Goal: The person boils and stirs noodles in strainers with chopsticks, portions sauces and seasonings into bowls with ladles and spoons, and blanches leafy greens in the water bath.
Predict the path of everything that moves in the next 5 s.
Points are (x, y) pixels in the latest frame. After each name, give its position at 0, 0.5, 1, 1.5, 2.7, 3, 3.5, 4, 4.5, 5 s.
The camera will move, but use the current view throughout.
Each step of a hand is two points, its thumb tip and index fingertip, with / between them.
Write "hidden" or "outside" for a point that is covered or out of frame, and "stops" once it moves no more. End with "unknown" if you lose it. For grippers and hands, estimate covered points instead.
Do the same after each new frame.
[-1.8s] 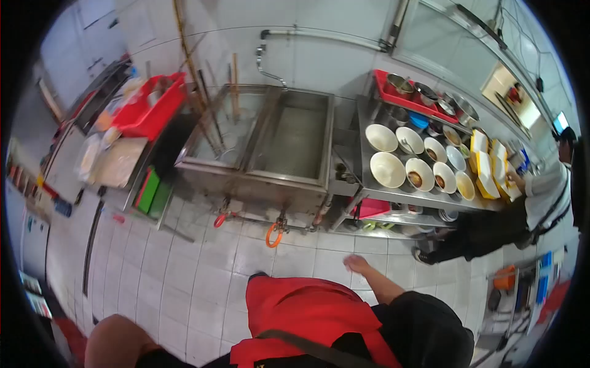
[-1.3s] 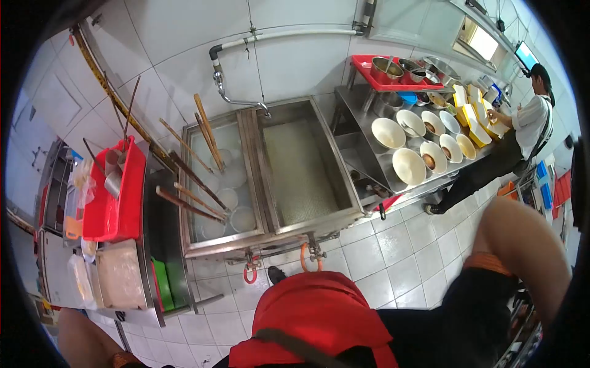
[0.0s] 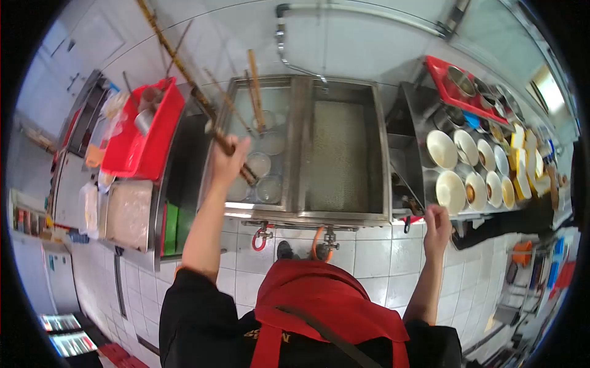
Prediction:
noodle strainer with dark wooden handle: (253, 166) (230, 162) (244, 163) (235, 165) (237, 141) (236, 146) (227, 157) (229, 145) (226, 144) (225, 163)
pair of wooden-handled noodle strainers: (252, 184) (231, 186) (246, 184) (238, 184) (234, 158) (231, 181) (230, 184) (229, 183) (228, 189) (222, 182)
long chopsticks: (407, 189) (407, 189) (406, 185) (393, 170) (283, 166) (281, 170) (294, 184) (295, 180) (297, 176) (257, 196)
left hand: (247, 145)/(237, 155) (203, 181)/(202, 192) (227, 145)/(220, 144) (227, 132)/(221, 144) (231, 149)/(230, 154) (224, 152)/(225, 160) (228, 156)/(220, 155) (226, 143)/(223, 156) (221, 144)/(217, 159) (223, 117)/(223, 138)
right hand: (431, 208)/(430, 207) (378, 240)/(380, 240) (416, 183)/(417, 183) (385, 168)/(383, 168) (259, 162)/(260, 159) (261, 161)/(265, 163) (273, 186)/(277, 186) (263, 192)/(268, 192) (272, 185)/(277, 184) (239, 196)/(241, 195)

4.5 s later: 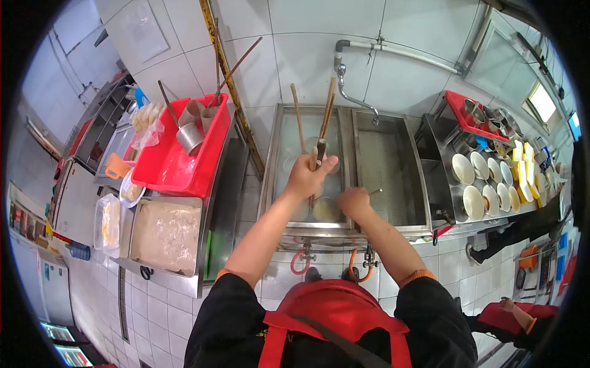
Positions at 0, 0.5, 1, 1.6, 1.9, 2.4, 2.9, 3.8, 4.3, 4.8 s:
noodle strainer with dark wooden handle: (319, 161) (319, 178) (310, 182) (304, 185) (307, 187) (318, 186) (351, 176) (339, 204) (321, 201) (312, 205)
pair of wooden-handled noodle strainers: (313, 204) (312, 197) (304, 196) (299, 203) (302, 204) (317, 205) (349, 195) (332, 225) (321, 225) (309, 227)
long chopsticks: (367, 194) (342, 210) (346, 207) (319, 208) (335, 215) (420, 198) (436, 198) (440, 202) stops
left hand: (336, 158)/(323, 173) (346, 133)/(333, 153) (342, 128)/(329, 146) (329, 113)/(323, 130) (343, 134)/(335, 147) (308, 136)/(306, 158) (340, 223)/(331, 235) (363, 305)/(345, 302) (320, 237)/(336, 242) (318, 230)/(312, 236)
right hand: (342, 203)/(344, 202) (317, 213)/(317, 212) (317, 211)/(319, 210) (332, 206)/(330, 204) (312, 211)/(314, 210) (427, 203)/(424, 199) (441, 191)/(438, 188) (316, 247)/(313, 256) (319, 265)/(317, 266) (340, 226)/(339, 229)

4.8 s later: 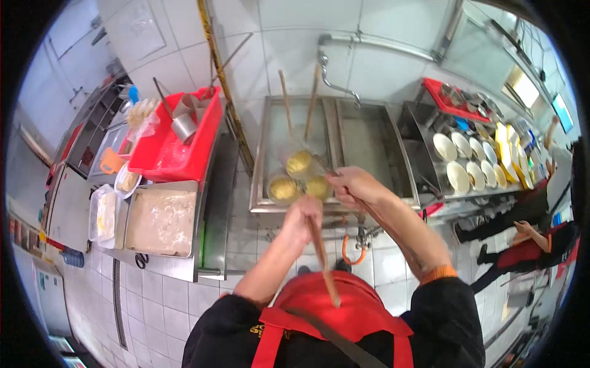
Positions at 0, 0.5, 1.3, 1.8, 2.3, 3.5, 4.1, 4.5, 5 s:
noodle strainer with dark wooden handle: (302, 163) (306, 141) (305, 148) (302, 148) (439, 142) (478, 133) (172, 153) (172, 144) (172, 144)
pair of wooden-handled noodle strainers: (301, 190) (303, 172) (300, 179) (297, 177) (328, 170) (318, 171) (303, 193) (325, 154) (473, 127)
left hand: (309, 193)/(304, 198) (319, 173)/(320, 164) (306, 180)/(308, 176) (307, 185)/(303, 183) (320, 173)/(328, 168) (316, 179)/(321, 174) (303, 178)/(303, 177) (370, 161)/(367, 158) (452, 183)/(448, 168)
right hand: (329, 180)/(328, 184) (334, 141)/(332, 145) (336, 157)/(327, 150) (337, 160)/(330, 151) (483, 171)/(476, 161) (469, 191)/(467, 189) (168, 134)/(163, 129) (397, 183)/(395, 194) (491, 184)/(489, 193)

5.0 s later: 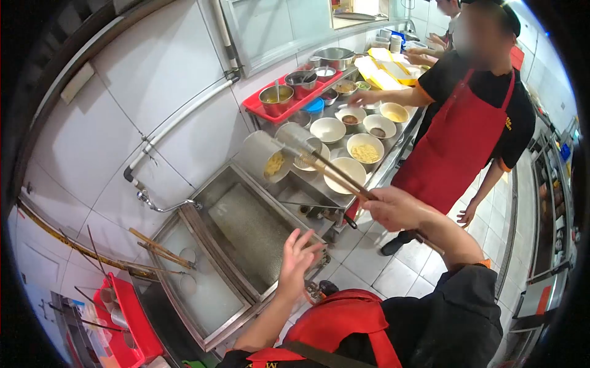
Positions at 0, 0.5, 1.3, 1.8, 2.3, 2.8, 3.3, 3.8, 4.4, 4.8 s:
pair of wooden-handled noodle strainers: (290, 155) (346, 105) (370, 106) (371, 100) (339, 97) (100, 339) (117, 345) (120, 334) stops
left hand: (311, 252)/(299, 228) (273, 262)/(265, 245) (248, 285)/(245, 271) (231, 302)/(232, 291) (218, 356)/(216, 343) outside outside (210, 333)/(209, 320) (270, 212)/(269, 202) (160, 243)/(145, 242)
right hand: (366, 204)/(373, 213) (344, 146)/(347, 151) (346, 133)/(349, 137) (346, 133)/(349, 136) (328, 168)/(331, 161) (133, 352)/(133, 346) (93, 352)/(88, 349) (253, 295)/(247, 291) (386, 250)/(385, 249) (378, 248)/(378, 247)

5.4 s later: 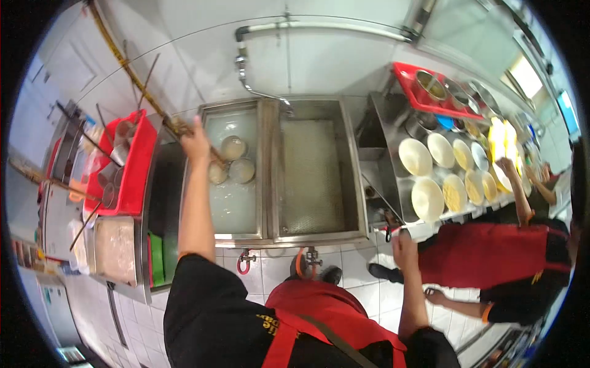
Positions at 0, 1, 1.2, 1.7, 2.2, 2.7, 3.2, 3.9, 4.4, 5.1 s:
bunch of three wooden-handled noodle strainers: (226, 164) (223, 205) (223, 205) (223, 205) (223, 205) (220, 205) (217, 210) (216, 207) stops
long chopsticks: (383, 200) (264, 177) (253, 174) (260, 173) hidden hidden hidden hidden hidden hidden
left hand: (199, 113)/(204, 127) (225, 252)/(236, 253) (228, 252)/(241, 251) (241, 289)/(244, 292) (206, 265)/(197, 261) (195, 162)/(193, 166) (186, 166)/(190, 182) (180, 144)/(185, 162) (190, 139)/(196, 159) (198, 137)/(204, 156)
right hand: (392, 237)/(393, 237) (264, 177)/(264, 176) (243, 179)/(246, 179) (235, 181)/(239, 179) (236, 183)/(237, 180) (245, 206)/(249, 205) (249, 210)/(249, 208) (234, 215)/(238, 212) (218, 210)/(221, 208) (220, 211)/(224, 209)

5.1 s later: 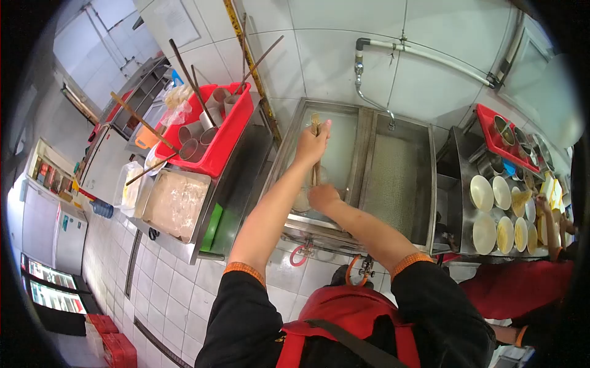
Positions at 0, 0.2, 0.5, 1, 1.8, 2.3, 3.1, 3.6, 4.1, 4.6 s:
bunch of three wooden-handled noodle strainers: (314, 184) (318, 185) (326, 190) (357, 192) stops
long chopsticks: hidden hidden (456, 214) (450, 217) (458, 227) stops
steel pot of yellow oil: (502, 132) (502, 132) (502, 132) (502, 132) (503, 133) (527, 126) (505, 186) (503, 180) (493, 172) (494, 179)
small metal ladle: hidden hidden hidden (504, 129) (504, 129) (527, 124) (520, 191) (512, 190) (521, 198) (512, 192)
left hand: (329, 118)/(327, 137) (332, 119)/(326, 137) (295, 118)/(294, 136) (360, 209)/(343, 188) (496, 126)/(496, 131) (519, 115)/(518, 121) (499, 172)/(495, 170) (497, 169)/(491, 168) (485, 160)/(481, 162) (485, 166)/(483, 170)
right hand: (315, 194)/(317, 193) (319, 196)/(320, 197) (449, 209)/(448, 205) (458, 232)/(457, 230) (505, 283)/(506, 279) (526, 241)/(526, 237) (529, 198)/(528, 196) (531, 190)/(526, 192) (531, 198)/(532, 195) (531, 195)/(526, 196)

